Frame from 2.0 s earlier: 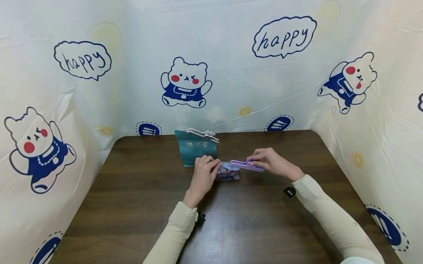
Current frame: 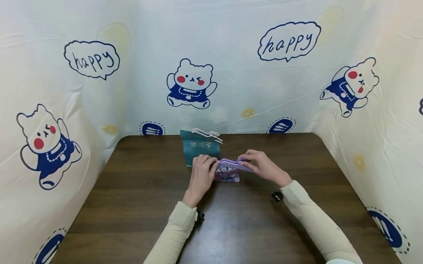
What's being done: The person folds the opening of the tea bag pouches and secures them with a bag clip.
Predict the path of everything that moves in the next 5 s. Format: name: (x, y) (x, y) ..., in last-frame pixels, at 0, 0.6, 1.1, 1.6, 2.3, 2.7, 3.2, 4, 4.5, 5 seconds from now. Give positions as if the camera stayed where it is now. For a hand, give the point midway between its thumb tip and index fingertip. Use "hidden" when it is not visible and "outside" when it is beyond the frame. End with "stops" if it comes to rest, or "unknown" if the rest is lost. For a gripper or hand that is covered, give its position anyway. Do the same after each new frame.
purple bag clip: (237, 165) (235, 165) (231, 164) (226, 164) (223, 163) (223, 163) (222, 162) (221, 161) (221, 161) (224, 163)
left hand: (214, 161) (213, 162) (210, 162) (209, 162) (205, 162) (206, 162) (205, 161) (205, 160) (206, 161) (209, 164)
right hand: (234, 163) (231, 163) (230, 164) (225, 162) (223, 162) (223, 161) (221, 160) (219, 159) (219, 160) (217, 166)

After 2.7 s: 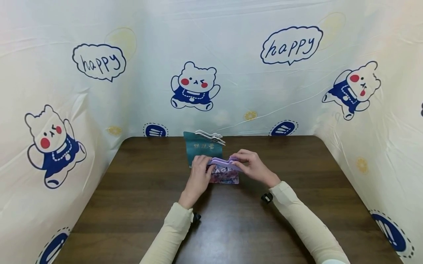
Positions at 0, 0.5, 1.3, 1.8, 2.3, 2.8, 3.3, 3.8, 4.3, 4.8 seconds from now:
purple bag clip: (226, 164) (225, 163) (224, 162) (224, 162) (227, 164) (230, 167) (248, 159) (256, 147) (251, 145) (252, 145)
purple patterned tea pouch: (225, 175) (225, 174) (224, 174) (224, 174) (226, 175) (230, 175) (248, 171) (255, 159) (252, 156) (252, 157)
left hand: (209, 164) (208, 162) (208, 162) (209, 162) (212, 165) (218, 166) (237, 158) (245, 146) (241, 145) (241, 145)
right hand: (226, 162) (224, 161) (221, 160) (222, 162) (219, 167) (224, 169) (242, 161) (250, 149) (246, 146) (246, 146)

